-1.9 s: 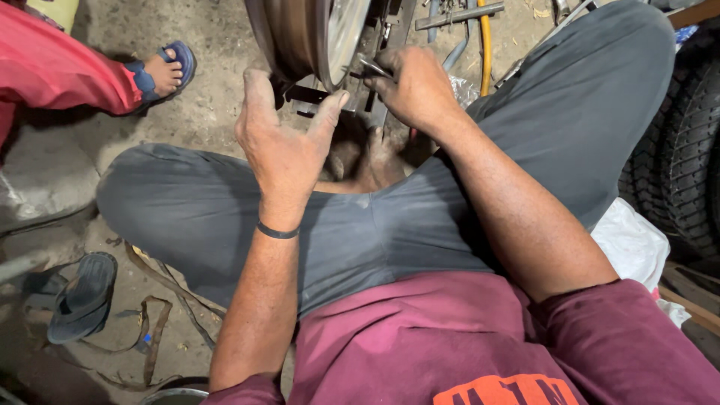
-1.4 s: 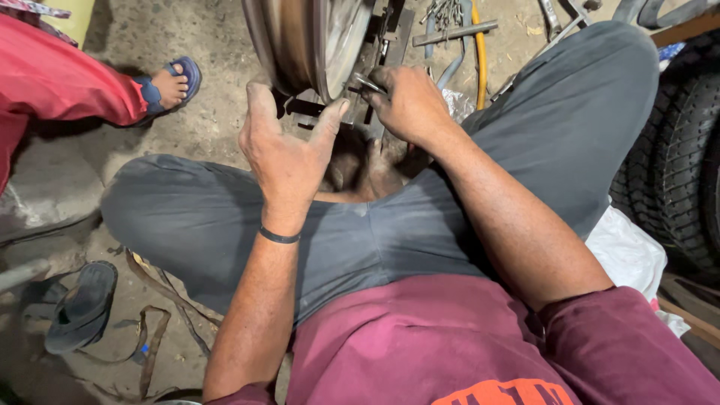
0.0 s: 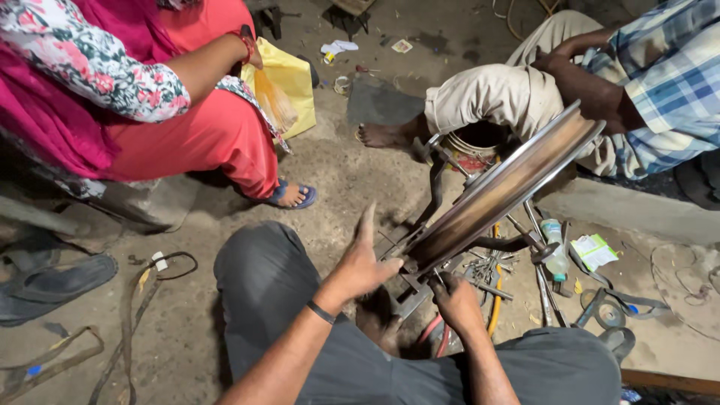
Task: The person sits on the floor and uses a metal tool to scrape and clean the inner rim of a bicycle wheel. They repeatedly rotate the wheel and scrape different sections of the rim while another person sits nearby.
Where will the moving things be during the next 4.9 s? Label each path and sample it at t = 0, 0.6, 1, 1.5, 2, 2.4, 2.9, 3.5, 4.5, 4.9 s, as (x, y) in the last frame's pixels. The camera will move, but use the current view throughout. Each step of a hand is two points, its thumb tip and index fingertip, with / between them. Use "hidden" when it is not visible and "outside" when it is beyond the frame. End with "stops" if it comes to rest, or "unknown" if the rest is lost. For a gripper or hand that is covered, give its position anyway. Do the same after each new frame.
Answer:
spoked metal wheel rim: (504, 189) (511, 186) (508, 186) (516, 180) (453, 247) (458, 245) (443, 224) (509, 184) (507, 180) (487, 187)
small metal hand tool: (440, 279) (442, 280) (439, 277) (434, 281) (429, 286) (426, 286) (423, 285) (450, 278) (455, 248) (457, 236)
left hand: (398, 258)/(366, 198) (434, 274)/(412, 240) (435, 272)/(422, 230) (470, 256)/(455, 193) (458, 266)/(436, 209) (471, 254)/(453, 218) (424, 284)/(401, 255) (443, 237)/(434, 236) (465, 212)/(472, 206) (452, 214)/(457, 215)
right hand: (432, 281)/(433, 278) (434, 281)/(438, 278) (430, 279)/(435, 274) (428, 285)/(435, 284) (425, 294)/(429, 284) (426, 296)/(429, 287) (423, 295)/(428, 290) (454, 280)/(454, 275) (459, 236)/(456, 228) (458, 239)/(456, 249)

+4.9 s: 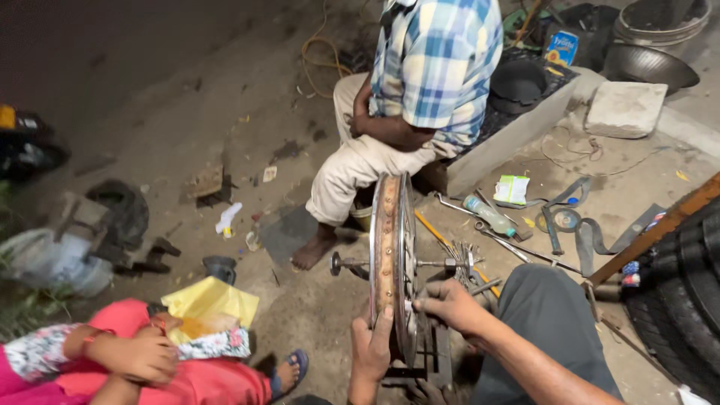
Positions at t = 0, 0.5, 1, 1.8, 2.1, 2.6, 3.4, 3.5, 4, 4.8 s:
spoked metal wheel rim: (391, 264) (393, 260) (391, 253) (396, 258) (396, 255) (394, 263) (407, 251) stops
small metal hand tool: (413, 304) (426, 301) hidden hidden hidden (438, 277) (440, 260) (441, 257) (460, 263) (435, 278)
left hand: (388, 309)/(395, 300) (390, 300)/(397, 292) (388, 296)/(392, 286) (393, 293)/(398, 286) (393, 275)/(396, 278) (390, 301)/(394, 291) (407, 310)/(401, 300) stops
right hand: (415, 305)/(421, 313) (416, 307)/(417, 296) (414, 295)/(413, 284) (419, 286)/(429, 293) (401, 353)/(421, 299) (422, 287)/(424, 281) (434, 257)/(432, 255) (434, 256)/(433, 254) (453, 269)/(455, 267) (431, 285)/(430, 276)

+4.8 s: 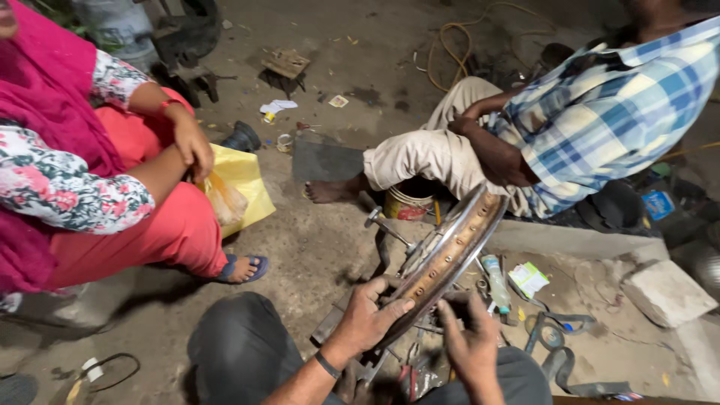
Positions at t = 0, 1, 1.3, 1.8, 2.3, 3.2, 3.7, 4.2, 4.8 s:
small metal hand tool: (450, 299) hidden hidden (444, 305) (457, 296) hidden hidden (451, 307) (434, 312)
left hand: (411, 303)/(406, 289) (417, 299)/(410, 295) (416, 301)/(414, 288) (407, 309)/(404, 298) (418, 305)/(414, 299) (421, 293)/(415, 291) (406, 306)/(403, 291) (413, 300)/(407, 298) (408, 298)/(405, 292)
right hand: (442, 302)/(447, 295) (418, 319)/(406, 321) (433, 312)/(436, 310) (446, 311)/(455, 301) (459, 304)/(461, 294) (409, 329)/(398, 344) (439, 317)/(444, 301) (433, 313)/(441, 301) (426, 318)/(430, 309)

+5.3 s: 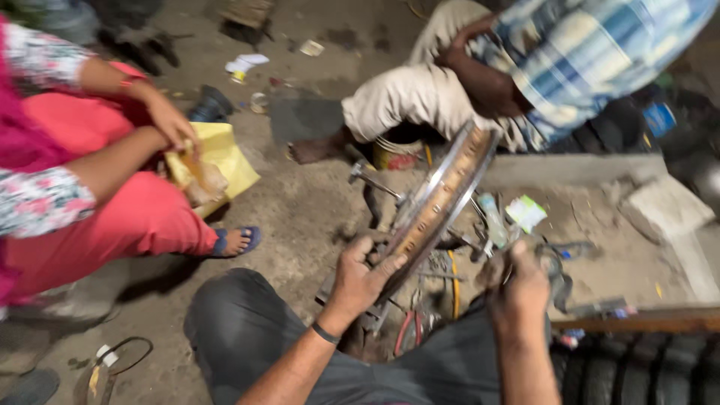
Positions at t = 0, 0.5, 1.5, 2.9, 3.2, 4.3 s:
spoked metal wheel rim: (439, 205) (431, 211) (436, 204) (384, 243) (384, 243) (392, 216)
small metal hand tool: (506, 268) (519, 250) (484, 226) (395, 308) (393, 310) (388, 309)
left hand: (403, 257)/(390, 242) (403, 258)/(394, 239) (322, 258)/(332, 242) (316, 296)/(317, 289) (327, 306)/(325, 297) (376, 314)/(342, 303)
right hand: (517, 243)/(511, 253) (520, 238)/(517, 259) (473, 238)/(482, 235) (391, 319)/(396, 310) (386, 314)/(395, 312) (387, 315)/(390, 308)

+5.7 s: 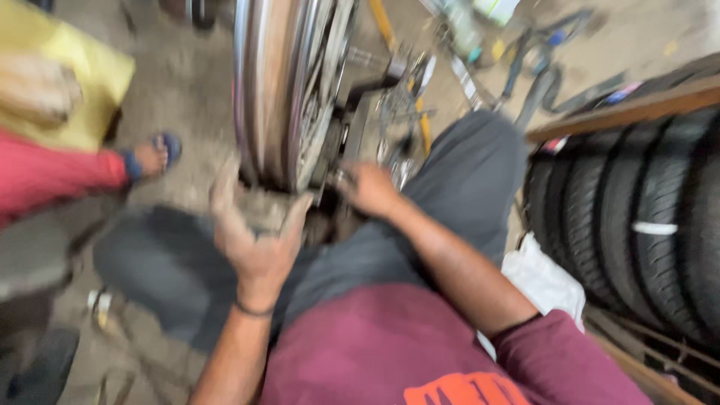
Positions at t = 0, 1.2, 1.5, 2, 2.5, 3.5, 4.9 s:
spoked metal wheel rim: (290, 84) (289, 115) (290, 116) (289, 102) (300, 76) (312, 112) outside
small metal hand tool: (341, 177) (340, 178) (340, 179) (341, 178) (342, 176) (345, 177) (357, 154)
left hand: (308, 197)/(232, 166) (310, 197)/(239, 176) (310, 200)/(237, 176) (319, 150)/(227, 102) (332, 68)/(268, 56) (306, 200)/(275, 181) (309, 158)/(300, 129)
right hand: (335, 181)/(339, 164) (335, 184)/(345, 178) (333, 183)/(345, 179) (334, 183)/(340, 176) (336, 183)/(341, 176) (342, 184)/(349, 177) (355, 164)/(357, 145)

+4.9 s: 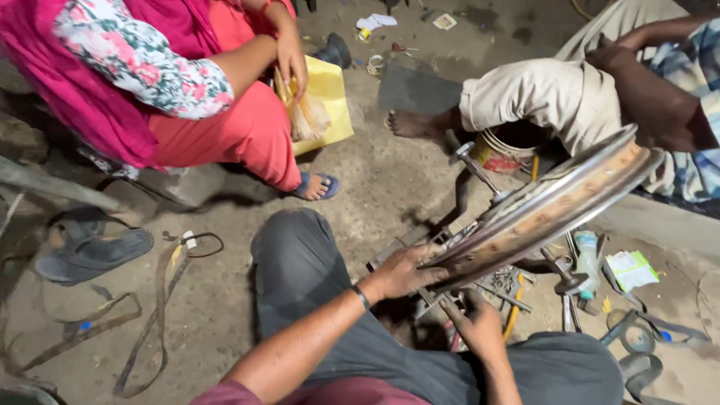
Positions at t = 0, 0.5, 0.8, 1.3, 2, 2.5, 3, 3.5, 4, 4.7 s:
small metal hand tool: (456, 298) (479, 293) (486, 289) (495, 287) (488, 286) (483, 286) (491, 283) (488, 283) (498, 284) hidden
left hand: (445, 276)/(447, 253) (452, 271)/(459, 257) (456, 268)/(461, 250) (458, 267)/(457, 253) (477, 259)/(467, 258) (474, 261)/(466, 257) (471, 264)/(468, 254) (460, 265)/(460, 248) (457, 266)/(455, 256) (469, 261)/(465, 256)
right hand: (450, 304)/(459, 292) (476, 298)/(481, 284) (471, 280)/(482, 269) (502, 294)/(509, 286) (469, 278)/(459, 284) (475, 279)/(469, 292) (485, 281)/(489, 279) (485, 290)/(495, 280) (507, 299)/(514, 291) (449, 278)/(438, 286)

